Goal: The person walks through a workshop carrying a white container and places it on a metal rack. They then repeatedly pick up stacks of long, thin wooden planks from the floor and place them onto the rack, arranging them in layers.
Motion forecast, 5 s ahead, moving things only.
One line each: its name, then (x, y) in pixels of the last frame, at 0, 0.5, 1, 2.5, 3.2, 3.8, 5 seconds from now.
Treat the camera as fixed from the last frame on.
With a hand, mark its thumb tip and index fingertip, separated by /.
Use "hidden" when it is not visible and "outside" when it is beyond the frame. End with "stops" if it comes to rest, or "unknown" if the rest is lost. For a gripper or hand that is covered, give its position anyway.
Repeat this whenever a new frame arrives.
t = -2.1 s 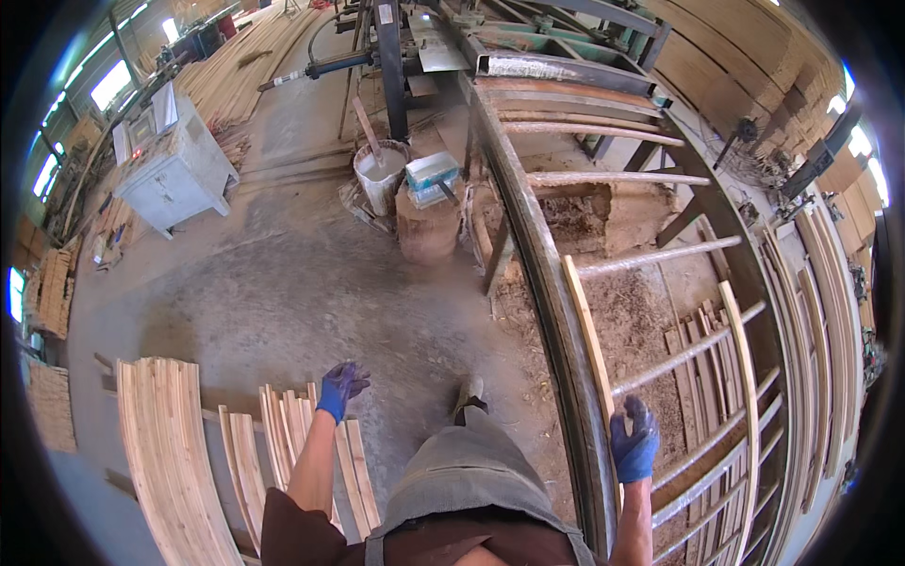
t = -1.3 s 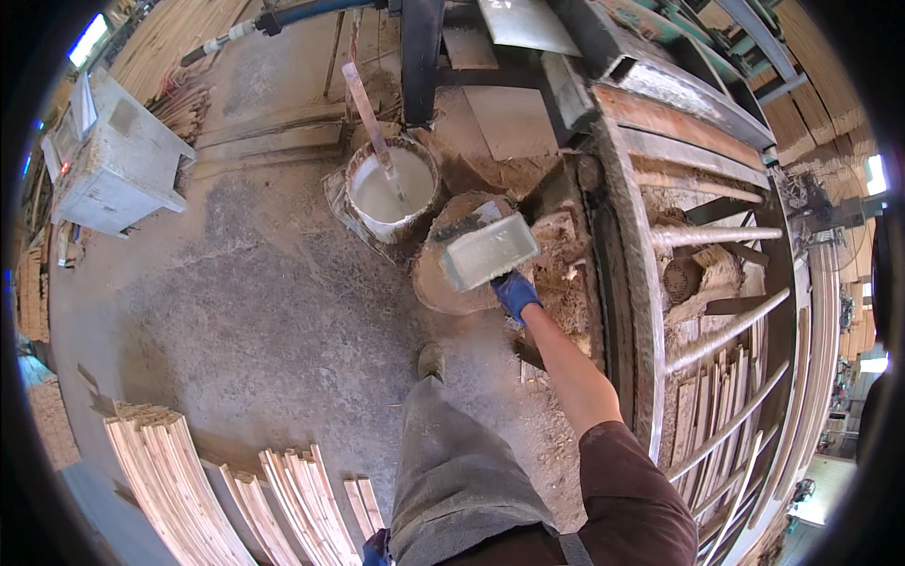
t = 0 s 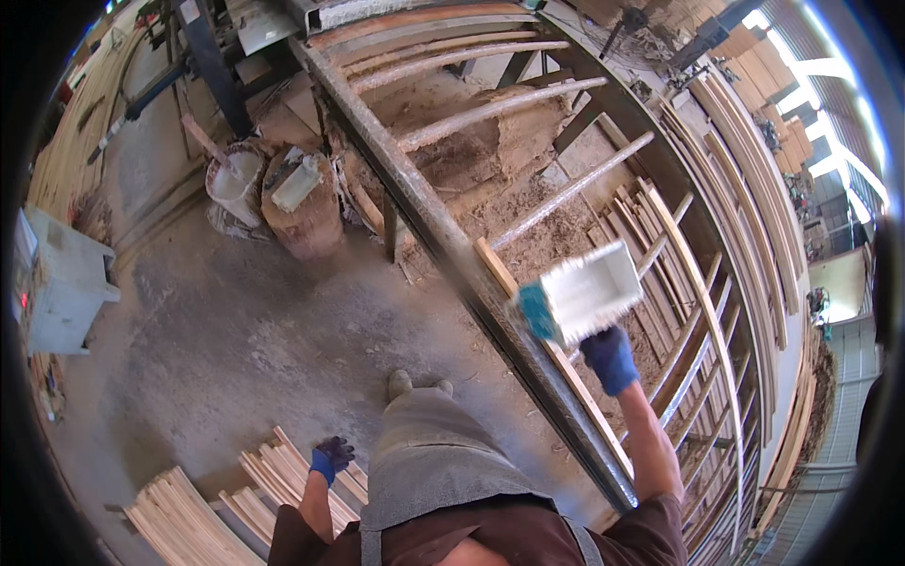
white and teal plastic container with handle: (580, 294) (565, 262) (665, 475) outside outside outside outside
left hand: (339, 436)/(347, 438) (363, 475)/(370, 476) (445, 507)/(444, 503) outside outside outside outside
right hand: (580, 334)/(580, 335) (557, 298)/(561, 290) (659, 485)/(659, 481) outside outside outside outside

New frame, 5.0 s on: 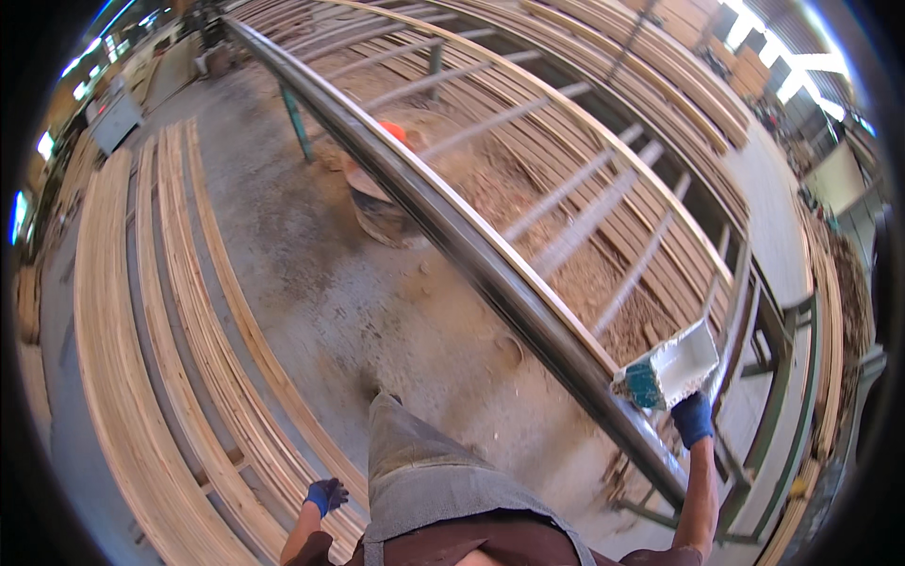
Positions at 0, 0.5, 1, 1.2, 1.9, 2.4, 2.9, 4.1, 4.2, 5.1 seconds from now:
white and teal plastic container with handle: (669, 366) (452, 135) (315, 50) (289, 39) (253, 26) (241, 18) (233, 15) (217, 34) stops
left hand: (336, 478)/(343, 484) (272, 297)/(278, 304) (225, 321)/(231, 319) (211, 262)/(215, 260) (195, 164)/(198, 162) (174, 94)/(176, 95) (188, 103)/(190, 101) (190, 73)/(193, 73) (187, 71)/(189, 72) (198, 48)/(199, 51)
right hand: (673, 397)/(673, 393) (475, 177)/(478, 177) (323, 64)/(330, 65) (294, 50)/(302, 52) (256, 32)/(260, 32) (242, 23)/(247, 24) (234, 20)/(238, 20) (217, 38)/(220, 38) (218, 40)/(220, 41) (216, 48)/(217, 49)

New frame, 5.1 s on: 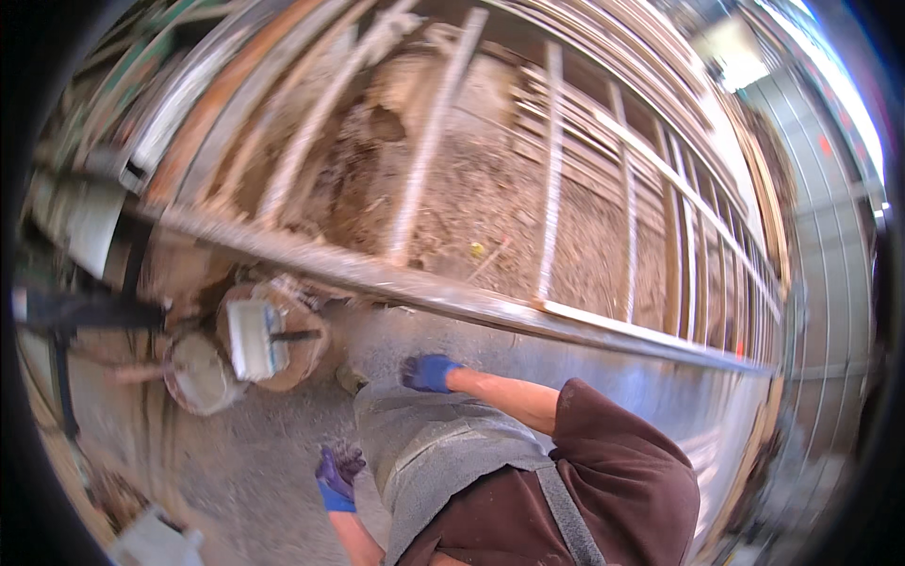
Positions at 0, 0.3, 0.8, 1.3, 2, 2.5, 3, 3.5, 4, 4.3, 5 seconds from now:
long thin wooden plank: (665, 337) (665, 337) (692, 346) (717, 304) (725, 291) (720, 248) (717, 189) (700, 170) hidden hidden hidden
left hand: (322, 449)/(342, 444) (482, 287)/(484, 307) (492, 288)/(489, 292) (512, 181)/(492, 194) (507, 199)/(485, 201) (577, 178)/(574, 181) (634, 119)/(626, 124) (630, 192)/(626, 185) (535, 444)/(521, 442) (498, 539)/(494, 532) (478, 534)/(471, 527)
right hand: (409, 380)/(407, 375) (546, 394)/(545, 393) (592, 399)/(583, 404) (728, 293)/(731, 286) (706, 256)/(702, 273) (724, 228)/(720, 233) (713, 236)/(714, 236) (682, 275)/(679, 275) (586, 332)/(580, 333) (454, 440)/(456, 439) (295, 561)/(293, 555)

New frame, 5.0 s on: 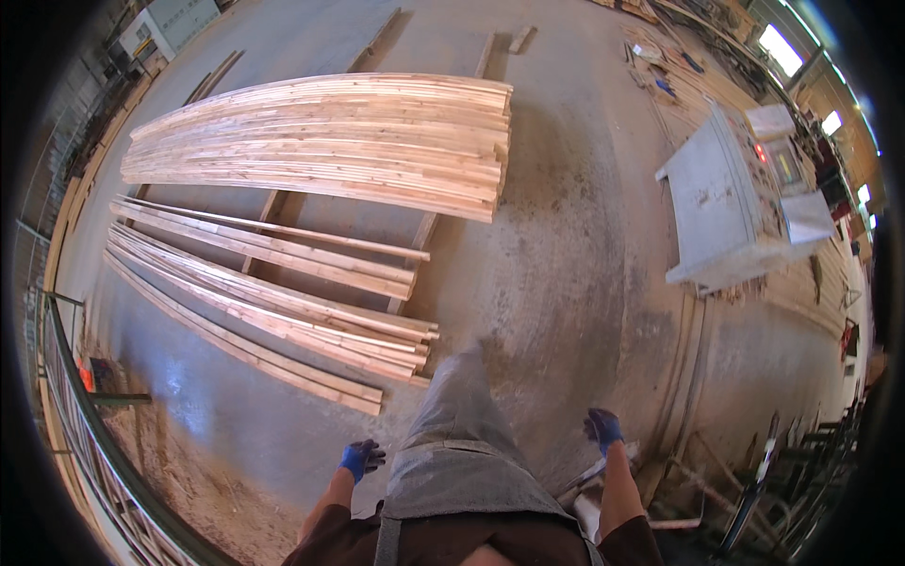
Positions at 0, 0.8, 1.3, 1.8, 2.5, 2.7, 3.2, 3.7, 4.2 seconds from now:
bundle of long wooden planks: (339, 102) (339, 102) (339, 102) (339, 102) (411, 68) (410, 64) (402, 39) (400, 114) (358, 191)
left hand: (372, 442)/(379, 445) (423, 203)/(429, 208) (475, 130)/(480, 135) (484, 98)/(483, 112) (492, 84)/(486, 108) (490, 84)/(490, 105) (498, 33)/(500, 46) (638, 181)/(628, 196) (484, 235)/(489, 244)
right hand: (591, 412)/(589, 413) (546, 111)/(545, 132) (513, 95)/(515, 118) (509, 103)/(511, 121) (509, 97)/(511, 108) (508, 96)/(510, 107) (476, 48)/(466, 58) (411, 126)/(414, 140) (545, 275)/(547, 282)

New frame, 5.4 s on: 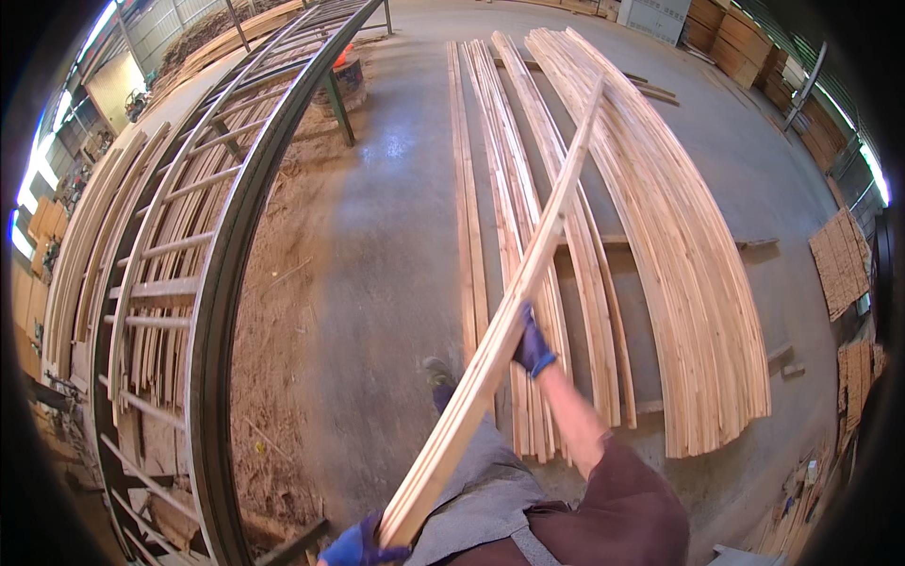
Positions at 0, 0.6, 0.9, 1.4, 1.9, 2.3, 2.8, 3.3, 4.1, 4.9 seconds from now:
bundle of long wooden planks: (520, 294) (430, 154) (341, 112) (285, 93) (276, 86) (284, 84) (281, 85) (271, 93) (256, 228) (228, 245)
left hand: (408, 556)/(391, 526) (260, 440)/(229, 400) (204, 373)/(172, 334) (203, 276)/(176, 264) (216, 200)/(194, 199) (230, 164)/(217, 169) (247, 146)/(228, 149) (242, 160)/(223, 164) (259, 153)/(240, 154) (234, 142)/(219, 151)
right hand: (522, 306)/(493, 318) (434, 197)/(399, 203) (346, 123)/(314, 134) (290, 89)/(266, 104) (283, 82)/(266, 96) (288, 81)/(288, 93) (270, 90)/(280, 99) (264, 117)/(245, 118) (283, 110)/(262, 113) (197, 150)/(186, 154)

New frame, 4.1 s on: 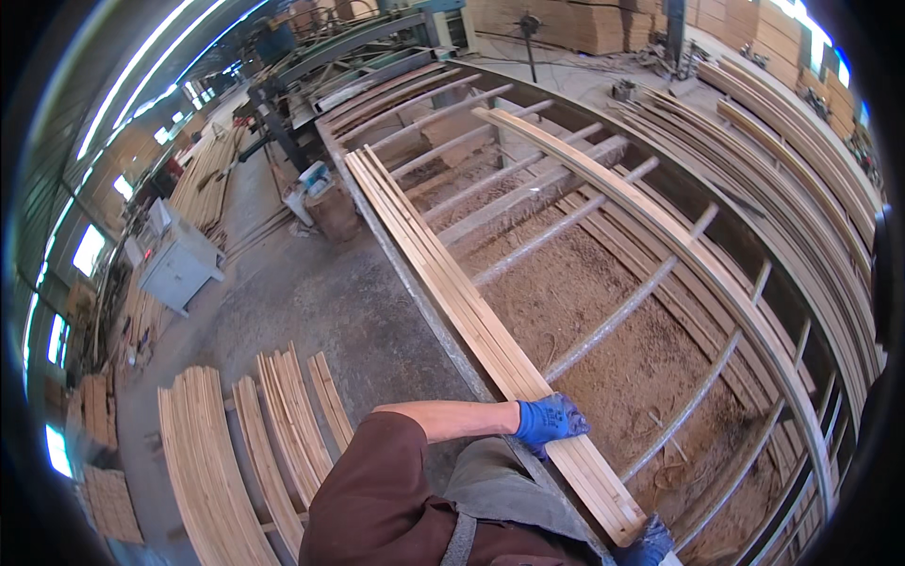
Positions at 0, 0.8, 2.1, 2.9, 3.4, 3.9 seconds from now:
bundle of long wooden planks: (516, 379) (465, 318) hidden hidden hidden hidden
left hand: (543, 454)/(587, 429) (515, 420)/(550, 388) (232, 300)/(234, 302) (189, 377)/(193, 374) (166, 394)/(170, 394) (165, 408)/(170, 406)
right hand: (619, 543)/(660, 512) (594, 347)/(611, 323) (294, 245)/(299, 247) (169, 328)/(171, 333) (158, 398)/(161, 403) (169, 402)/(173, 407)

